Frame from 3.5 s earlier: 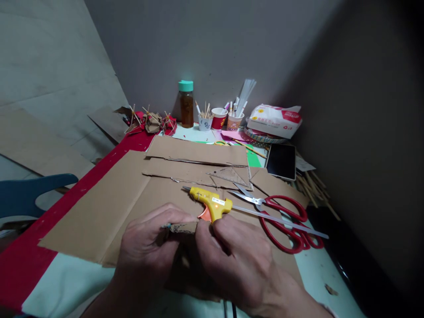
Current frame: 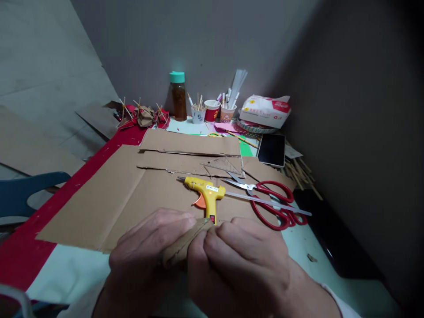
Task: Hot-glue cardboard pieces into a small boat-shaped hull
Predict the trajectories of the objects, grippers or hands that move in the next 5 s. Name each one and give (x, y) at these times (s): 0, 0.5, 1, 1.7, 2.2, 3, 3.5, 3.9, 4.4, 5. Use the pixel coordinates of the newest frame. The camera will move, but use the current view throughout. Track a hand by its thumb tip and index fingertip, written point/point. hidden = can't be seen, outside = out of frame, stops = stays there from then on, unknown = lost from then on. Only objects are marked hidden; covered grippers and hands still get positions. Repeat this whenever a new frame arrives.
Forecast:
cardboard boat hull: (184, 252) (183, 252) (182, 251) (183, 263) (182, 257) (182, 256) (183, 257) (199, 255) (197, 265) (194, 262)

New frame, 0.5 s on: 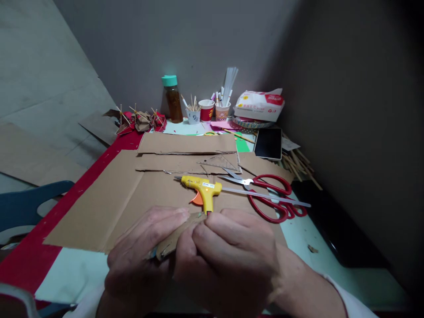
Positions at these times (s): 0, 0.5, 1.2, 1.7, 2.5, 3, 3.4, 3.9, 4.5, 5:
cardboard boat hull: (175, 245) (174, 245) (174, 256) (173, 250) (173, 249) (174, 250) (190, 248) (188, 257) (186, 254) (185, 244)

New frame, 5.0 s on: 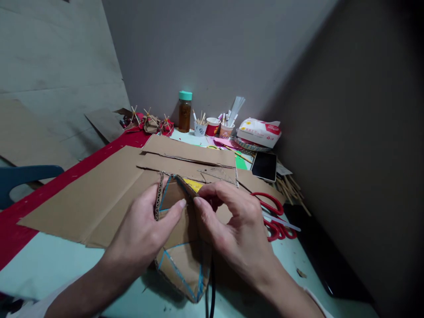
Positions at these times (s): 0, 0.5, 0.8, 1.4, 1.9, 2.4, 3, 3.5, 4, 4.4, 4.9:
cardboard boat hull: (183, 238) (184, 242) (184, 244) (183, 244) (184, 244) (183, 245) (183, 242) (183, 246) (183, 247) (187, 253) (187, 257)
left hand: (185, 196)/(185, 195) (184, 202)/(181, 204) (186, 203)/(184, 205) (183, 203)/(184, 204) (184, 203)/(183, 204) (181, 205)/(183, 196) (179, 205)/(181, 194) (182, 204)/(184, 194) (186, 202)/(188, 193) (196, 207)/(203, 192) (191, 200)/(191, 195)
right hand: (199, 199)/(197, 203) (199, 202)/(197, 210) (200, 204)/(196, 213) (199, 205)/(196, 214) (198, 204)/(195, 214) (198, 203)/(195, 213) (198, 202)/(196, 215) (199, 202)/(196, 214) (201, 202)/(198, 214) (214, 188)/(211, 195) (198, 200)/(196, 205)

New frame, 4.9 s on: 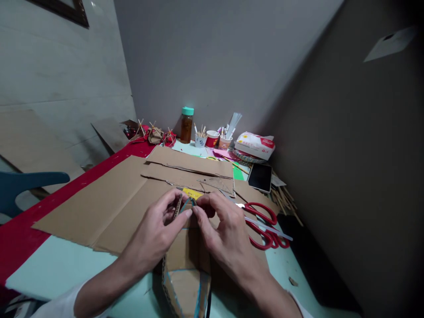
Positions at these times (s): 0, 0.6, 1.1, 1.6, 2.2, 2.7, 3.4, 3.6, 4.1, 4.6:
cardboard boat hull: (187, 259) (180, 260) (183, 262) (183, 265) (175, 258) (147, 230) (199, 213) (204, 202) (212, 210) (200, 230)
left hand: (191, 208)/(192, 203) (186, 209)/(189, 212) (186, 212)/(195, 213) (184, 214)/(197, 218) (184, 200)/(186, 203) (177, 167)/(179, 176) (202, 183)/(205, 175) (187, 165)/(182, 152) (176, 166)/(173, 160) (182, 175)/(182, 176)
right hand: (198, 207)/(196, 212) (198, 210)/(192, 216) (200, 212)/(194, 220) (198, 219)/(188, 227) (211, 202)/(199, 200) (206, 205)/(207, 222) (209, 209)/(206, 189) (215, 206)/(213, 185) (214, 196)/(216, 180) (203, 204)/(208, 185)

